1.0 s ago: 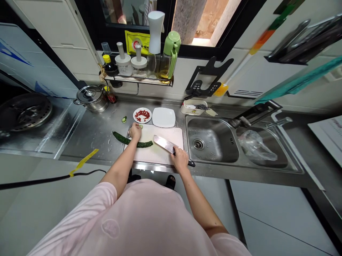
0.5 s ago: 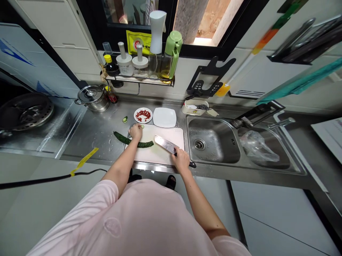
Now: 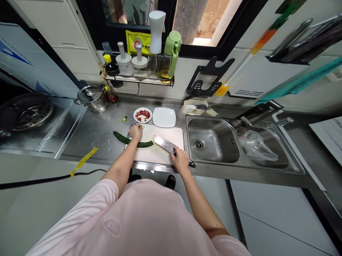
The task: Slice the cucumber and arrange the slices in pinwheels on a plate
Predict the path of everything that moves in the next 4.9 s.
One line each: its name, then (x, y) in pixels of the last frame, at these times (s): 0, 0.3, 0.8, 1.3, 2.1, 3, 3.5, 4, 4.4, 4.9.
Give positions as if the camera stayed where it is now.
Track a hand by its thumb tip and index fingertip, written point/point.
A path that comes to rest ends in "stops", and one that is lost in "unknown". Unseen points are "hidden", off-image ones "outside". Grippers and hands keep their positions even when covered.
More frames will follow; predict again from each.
kitchen knife with black handle: (168, 146) (168, 146) (167, 146) (164, 143) (159, 143) (156, 144) (158, 149) (156, 145) (152, 139) (155, 144)
left hand: (141, 127)/(141, 127) (141, 127)/(141, 127) (146, 133)/(144, 132) (149, 143)/(148, 142) (151, 144)/(152, 142) stops
right hand: (174, 154)/(174, 148) (174, 154)/(175, 148) (173, 154)/(173, 147) (168, 150)/(168, 147) (162, 151)/(163, 152) (160, 152)/(161, 152) (164, 157)/(163, 156) (161, 153)/(161, 153) (157, 146)/(156, 146) (160, 152)/(160, 152)

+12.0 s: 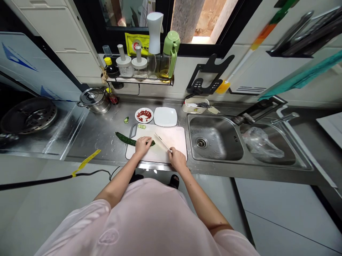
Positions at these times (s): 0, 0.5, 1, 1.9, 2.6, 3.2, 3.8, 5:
thin cucumber slice: (160, 137) (158, 136) (158, 138) (146, 129) stops
left hand: (151, 140)/(152, 139) (154, 137)/(154, 133) (156, 139)/(158, 136) (145, 130)/(144, 128) (145, 127)/(145, 128) (146, 129)/(145, 127) (144, 129)/(142, 126) (147, 137)/(146, 135)
right hand: (170, 151)/(170, 150) (171, 152)/(172, 146) (171, 154)/(172, 147) (175, 156)/(176, 149) (175, 154)/(176, 149) (175, 153)/(175, 148) (175, 153)/(175, 149) (173, 150)/(173, 149)

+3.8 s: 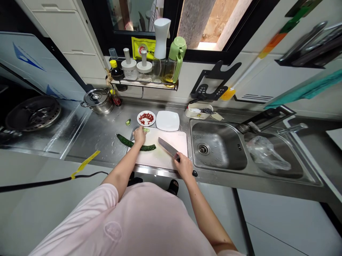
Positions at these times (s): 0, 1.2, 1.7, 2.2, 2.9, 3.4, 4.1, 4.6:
kitchen knife with black handle: (171, 149) (168, 148) (162, 148) (160, 148) (158, 148) (160, 152) (158, 149) (156, 146)
left hand: (146, 132)/(144, 129) (148, 141)/(148, 139) (151, 146)/(151, 145) (154, 148)/(155, 147) stops
right hand: (176, 159)/(176, 154) (174, 156)/(174, 155) (167, 156)/(167, 157) (164, 156)/(165, 156) (163, 157)/(164, 157) (166, 161)/(165, 161) (164, 158)/(163, 158) (162, 155)/(161, 155)

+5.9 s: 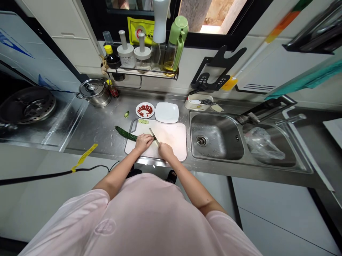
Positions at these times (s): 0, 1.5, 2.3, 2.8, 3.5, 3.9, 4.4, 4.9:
kitchen knife with black handle: (156, 138) (165, 142) (167, 140) (167, 138) (162, 137) (158, 139) (157, 138) (157, 141)
thin cucumber slice: hidden (157, 132) (127, 115) stops
left hand: (153, 140)/(154, 139) (158, 135)/(157, 131) (127, 115)/(127, 115) (126, 115)/(125, 115) (150, 133)/(150, 132) (153, 139)/(153, 139) stops
right hand: (161, 146)/(160, 147) (168, 150)/(168, 143) (172, 149)/(172, 142) (172, 149)/(173, 142) (167, 145)/(167, 146) (163, 147)/(164, 147) (162, 146)/(162, 147) (163, 150)/(162, 150)

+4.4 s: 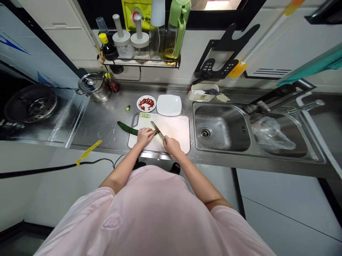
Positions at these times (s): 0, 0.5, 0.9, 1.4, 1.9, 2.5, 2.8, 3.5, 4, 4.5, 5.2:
kitchen knife with black handle: (159, 132) (160, 135) (161, 137) (155, 128) (158, 134) (154, 127) (160, 136) (156, 129) (155, 129) (159, 135) (154, 128)
right hand: (165, 140)/(165, 140) (166, 144)/(165, 144) (167, 145)/(166, 145) (161, 137)/(160, 137) (164, 141)/(163, 141) (161, 137)/(160, 136) (165, 143)/(164, 143) (162, 138)/(160, 138) (161, 137)/(159, 136) (165, 143)/(164, 143) (160, 136)/(159, 135)

